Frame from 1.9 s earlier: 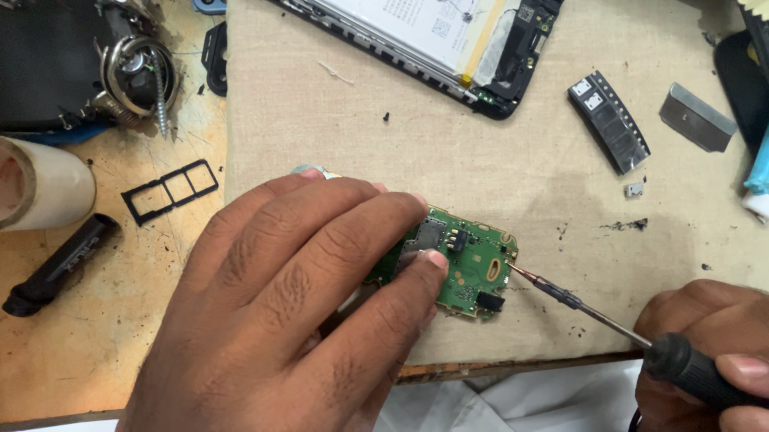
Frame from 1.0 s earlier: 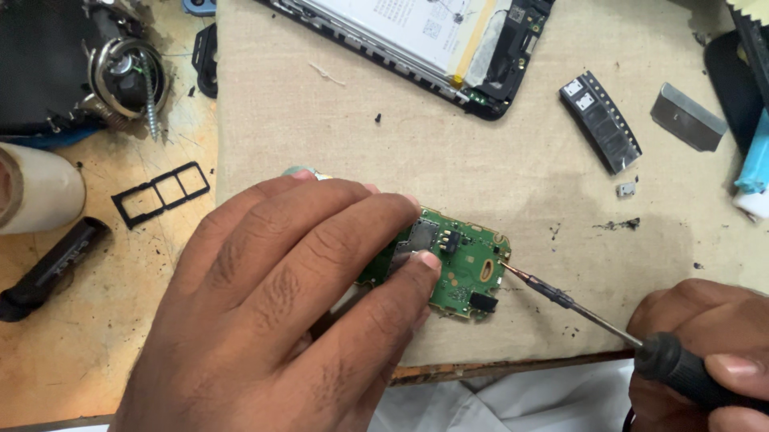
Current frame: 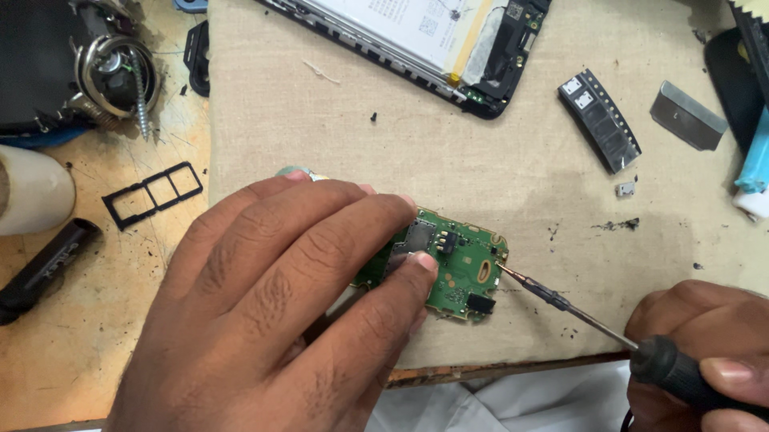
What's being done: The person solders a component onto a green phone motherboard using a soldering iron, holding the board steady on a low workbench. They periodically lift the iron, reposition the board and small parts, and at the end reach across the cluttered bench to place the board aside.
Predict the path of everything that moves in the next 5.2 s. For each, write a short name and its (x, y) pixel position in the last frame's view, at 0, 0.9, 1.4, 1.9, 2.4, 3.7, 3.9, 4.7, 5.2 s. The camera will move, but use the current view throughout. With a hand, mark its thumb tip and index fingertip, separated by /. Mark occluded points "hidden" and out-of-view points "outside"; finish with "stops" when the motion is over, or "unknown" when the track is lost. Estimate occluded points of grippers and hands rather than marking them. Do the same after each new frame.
black-handled soldering iron: (652, 358) (618, 248) (625, 186) (632, 127) (609, 215) (707, 250) (618, 247) (620, 359) (624, 355)
green phone motherboard: (399, 248) (352, 251) (352, 251) (352, 251) (361, 273) (378, 308) (379, 306) (381, 327) (384, 327)
left hand: (423, 317)/(417, 274) outside unknown
right hand: (705, 382)/(679, 368) (646, 228)/(654, 227) (553, 58)/(584, 69) (622, 85)/(645, 112) (633, 224)/(626, 223) outside/(745, 295) (658, 332)/(692, 281) (670, 403)/(672, 336) (678, 403)/(675, 334)

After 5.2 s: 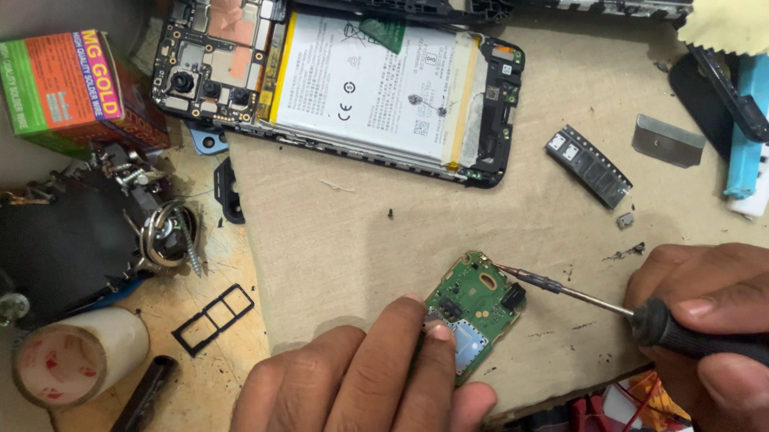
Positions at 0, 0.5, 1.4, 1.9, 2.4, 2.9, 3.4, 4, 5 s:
black-handled soldering iron: (654, 323) (659, 326) (664, 328) (664, 328) (667, 330) (663, 331) (661, 330) (658, 338) (662, 344)
right hand: (708, 355)/(692, 298) (711, 356)/(702, 295) (712, 358)/(708, 299) (716, 362)/(708, 305) (717, 351)/(706, 297) (718, 359)/(710, 303) (712, 357)/(701, 302) (696, 377)/(704, 325) (679, 370)/(697, 351)

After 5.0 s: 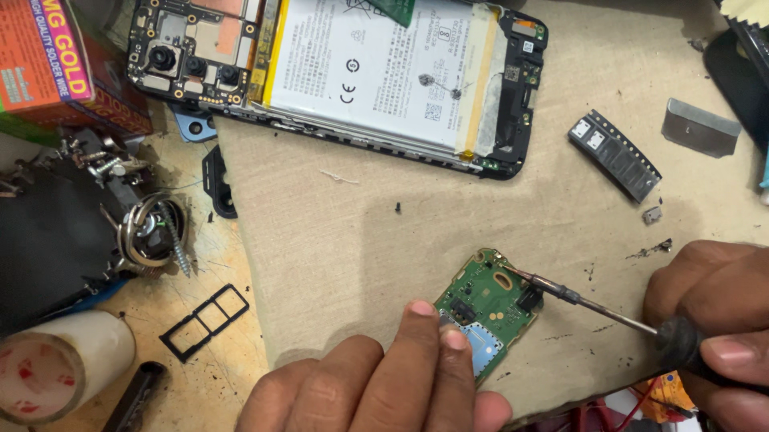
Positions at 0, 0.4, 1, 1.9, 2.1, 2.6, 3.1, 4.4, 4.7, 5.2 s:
right hand: (694, 368)/(717, 350) (704, 371)/(715, 355) (706, 373)/(726, 346) (714, 379)/(723, 339) (720, 380)/(726, 337) (718, 382)/(723, 342) (714, 375)/(725, 333) (707, 375)/(718, 336) (706, 378)/(715, 328) (701, 377)/(716, 328)

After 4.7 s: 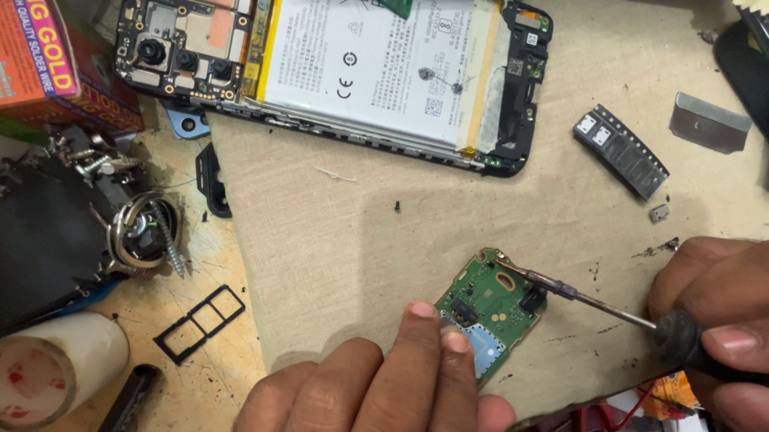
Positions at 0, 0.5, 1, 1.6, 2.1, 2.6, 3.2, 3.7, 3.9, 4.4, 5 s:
right hand: (712, 378)/(722, 328) (707, 377)/(724, 327) (715, 377)/(723, 326) (712, 375)/(726, 330) (711, 362)/(720, 331) (700, 366)/(717, 326) (714, 350)/(708, 336) (714, 360)/(717, 328) (717, 363)/(721, 326) (708, 360)/(697, 331) (705, 345)/(699, 343)

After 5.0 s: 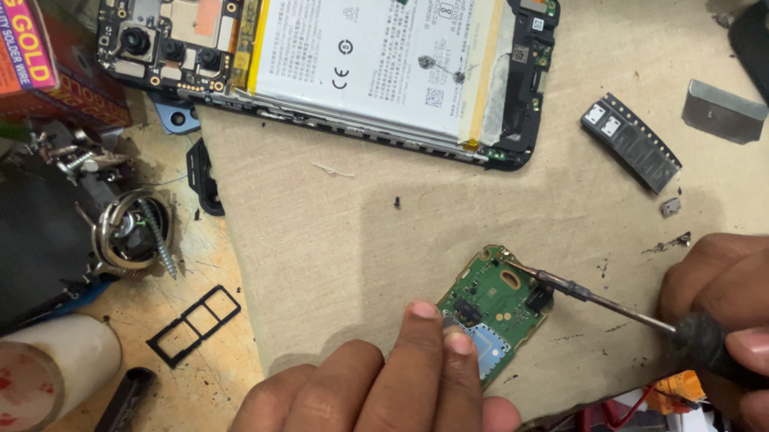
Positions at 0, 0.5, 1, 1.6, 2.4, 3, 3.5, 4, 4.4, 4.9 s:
right hand: (715, 338)/(708, 336) (725, 345)/(717, 320) (717, 321)/(712, 346) (735, 347)/(720, 326) (734, 328)/(711, 335) (731, 324)/(711, 336) (732, 305)/(715, 328) (739, 310)/(708, 339) (729, 311)/(706, 337) (731, 333)/(713, 322)

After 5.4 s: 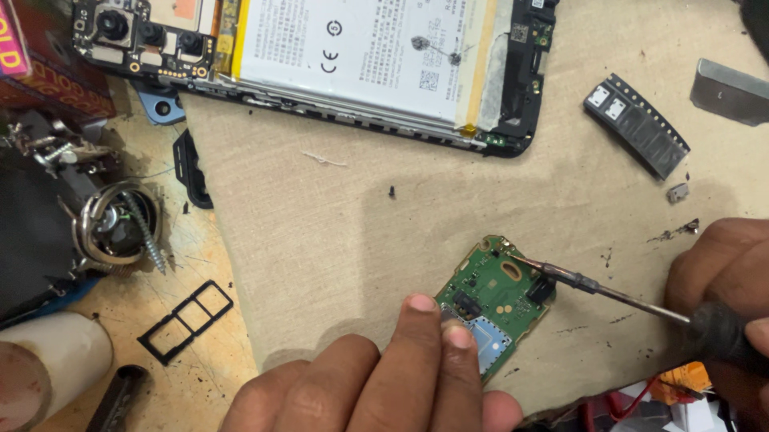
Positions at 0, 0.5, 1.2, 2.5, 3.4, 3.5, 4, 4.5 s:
right hand: (741, 291)/(713, 315) (733, 289)/(713, 326) (741, 291)/(708, 323) (734, 295)/(712, 329) (737, 294)/(710, 327) (734, 293)/(710, 327) (735, 295)/(710, 327) (725, 303)/(706, 323)

